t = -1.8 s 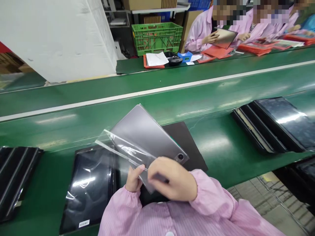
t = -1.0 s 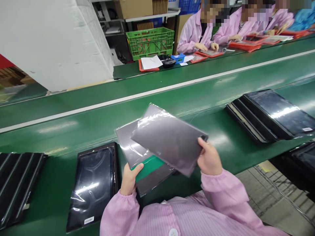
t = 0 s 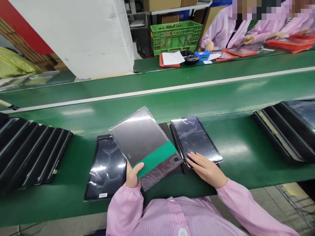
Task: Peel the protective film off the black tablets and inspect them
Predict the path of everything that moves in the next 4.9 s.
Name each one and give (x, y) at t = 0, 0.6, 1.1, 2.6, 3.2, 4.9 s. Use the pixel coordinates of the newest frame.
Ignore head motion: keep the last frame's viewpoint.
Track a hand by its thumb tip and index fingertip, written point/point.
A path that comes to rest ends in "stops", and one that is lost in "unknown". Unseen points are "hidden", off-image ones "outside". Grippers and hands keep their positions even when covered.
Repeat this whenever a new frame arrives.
grey-backed tablet with green-striped film: (146, 147) (151, 139) (156, 135) (162, 144) (154, 150) (194, 145)
clear film with green stripe: (147, 149) (152, 140) (118, 180) (163, 146) hidden hidden
left hand: (142, 161)/(137, 151) (157, 162)/(152, 150) (160, 158)/(155, 149) (158, 163)/(157, 150) (146, 155)/(143, 146) (188, 145)/(183, 143)
right hand: (194, 166)/(186, 162) (177, 138)/(174, 138) (157, 207)/(155, 213) (187, 151)/(185, 143) (165, 188)/(156, 167) (209, 146)/(206, 137)

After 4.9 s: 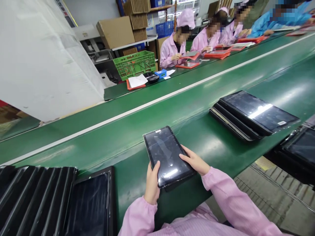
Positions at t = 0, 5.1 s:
right hand: (179, 153)/(177, 144) outside

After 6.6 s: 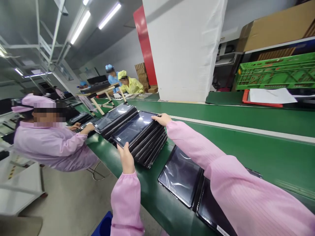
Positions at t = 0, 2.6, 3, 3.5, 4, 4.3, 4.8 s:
grey-backed tablet with green-striped film: (134, 128) (137, 134) stops
black tablet with white label: (181, 176) (185, 169) (186, 172) (199, 188) (197, 191) (199, 188) (197, 187)
clear screen film with label: hidden (186, 170) (188, 173) (201, 190) (197, 195) (197, 191) (194, 189)
left hand: (126, 142)/(123, 136) (162, 171)/(162, 167) (167, 178)/(166, 171) (170, 201)/(172, 188) (181, 222)/(176, 190) (169, 189)/(172, 180) (165, 185)/(171, 179)

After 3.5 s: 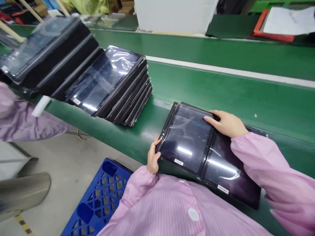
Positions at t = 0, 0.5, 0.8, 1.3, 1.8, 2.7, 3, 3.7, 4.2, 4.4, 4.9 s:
black tablet with white label: (187, 138) (184, 142) (185, 139) (183, 138) (180, 138) (180, 137) (180, 136) (180, 135) (183, 139) (185, 142) (189, 142)
black tablet with white label: (231, 169) (231, 169) (231, 169) (231, 169) (231, 169) (239, 162) (243, 160) (244, 157) (242, 160) (240, 165) (240, 165)
clear screen film with label: (187, 138) (184, 142) (185, 139) (183, 138) (179, 138) (180, 137) (180, 136) (180, 135) (183, 139) (184, 142) (189, 141)
clear screen film with label: (231, 169) (231, 169) (231, 169) (231, 169) (231, 169) (226, 165) (228, 160) (234, 156) (239, 160) (240, 165) (240, 165)
left hand: (159, 152)/(160, 141) (169, 165)/(164, 143) (157, 143)/(161, 134) (153, 139)/(160, 133) unknown
right hand: (204, 118)/(207, 114) (211, 115)/(206, 113) (212, 115)/(208, 118) (206, 112)/(207, 115) (207, 114)/(205, 115) (235, 203)/(245, 185) (241, 196)/(244, 181) (240, 190)/(255, 180) (240, 195)/(251, 185) (257, 204)/(265, 187) (241, 139)/(235, 123)

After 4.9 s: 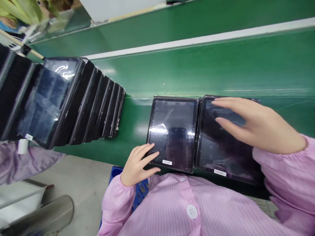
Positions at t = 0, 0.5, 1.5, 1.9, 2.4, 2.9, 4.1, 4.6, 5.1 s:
clear screen film with label: (172, 134) (172, 134) (150, 130) (147, 132) (174, 136) (178, 134) (200, 141) (195, 142) (189, 147)
left hand: (159, 168)/(159, 154) (151, 163)/(154, 160) (139, 159)/(138, 163) (139, 159)/(140, 163) (147, 165)/(154, 159) (160, 161)/(144, 140) (158, 162)/(146, 140) (152, 158)/(145, 141) (148, 159)/(148, 145)
right hand: (219, 120)/(209, 103) (195, 100)/(190, 92) (210, 95)/(201, 98) (209, 97)/(197, 101) (200, 96)/(188, 106) (187, 105)/(185, 107) (190, 106)/(206, 111) (194, 106)/(204, 115) (209, 119)/(207, 125)

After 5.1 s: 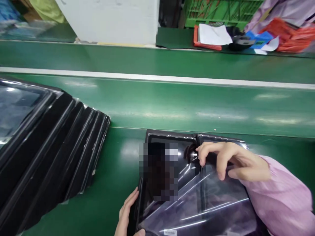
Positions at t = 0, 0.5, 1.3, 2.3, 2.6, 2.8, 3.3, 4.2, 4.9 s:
black tablet with white label: (170, 187) (167, 183) (172, 176) stops
clear screen film with label: (197, 206) (170, 188) (172, 176) stops
clear screen film with label: (232, 193) (232, 193) (232, 193) (232, 193) (232, 193) (232, 193) (232, 193) (233, 192) (254, 194)
left hand: (140, 227)/(137, 193) (139, 221)/(134, 193) outside/(195, 231) outside/(219, 219) outside/(230, 221) outside/(241, 223) outside/(243, 227) (198, 203)/(193, 173) (192, 195)/(189, 171)
right hand: (221, 177)/(221, 185) (184, 153)/(167, 138) (239, 138)/(231, 129) (250, 136)/(237, 136) (252, 139)/(240, 140) (255, 139)/(238, 141) (252, 145)/(238, 145) (248, 153)/(248, 155) (257, 150)/(256, 152)

